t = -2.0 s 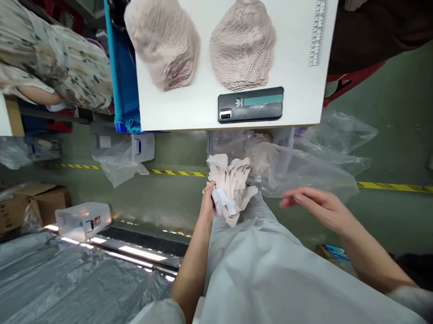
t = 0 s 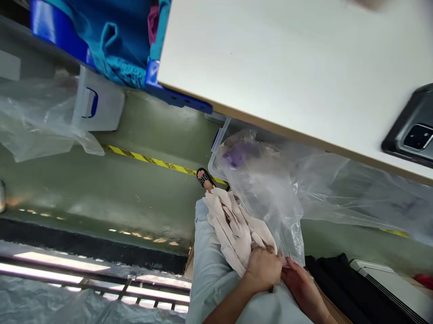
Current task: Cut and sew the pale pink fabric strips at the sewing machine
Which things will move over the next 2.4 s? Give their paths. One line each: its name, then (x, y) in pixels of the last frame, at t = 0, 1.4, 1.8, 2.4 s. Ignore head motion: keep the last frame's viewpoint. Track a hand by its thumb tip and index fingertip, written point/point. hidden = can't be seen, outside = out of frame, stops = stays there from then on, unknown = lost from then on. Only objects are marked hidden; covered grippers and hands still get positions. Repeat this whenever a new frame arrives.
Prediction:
bundle of pale pink fabric strips: (238, 232) hidden hidden (228, 231)
long clear plastic bag: (274, 193) hidden (284, 181) (268, 189)

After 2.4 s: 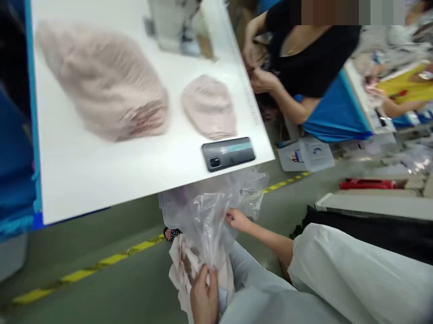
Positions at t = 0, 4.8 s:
bundle of pale pink fabric strips: (198, 274) outside
long clear plastic bag: (210, 212) (188, 196)
left hand: (213, 267)/(215, 277) outside
right hand: (222, 214)/(223, 216) outside

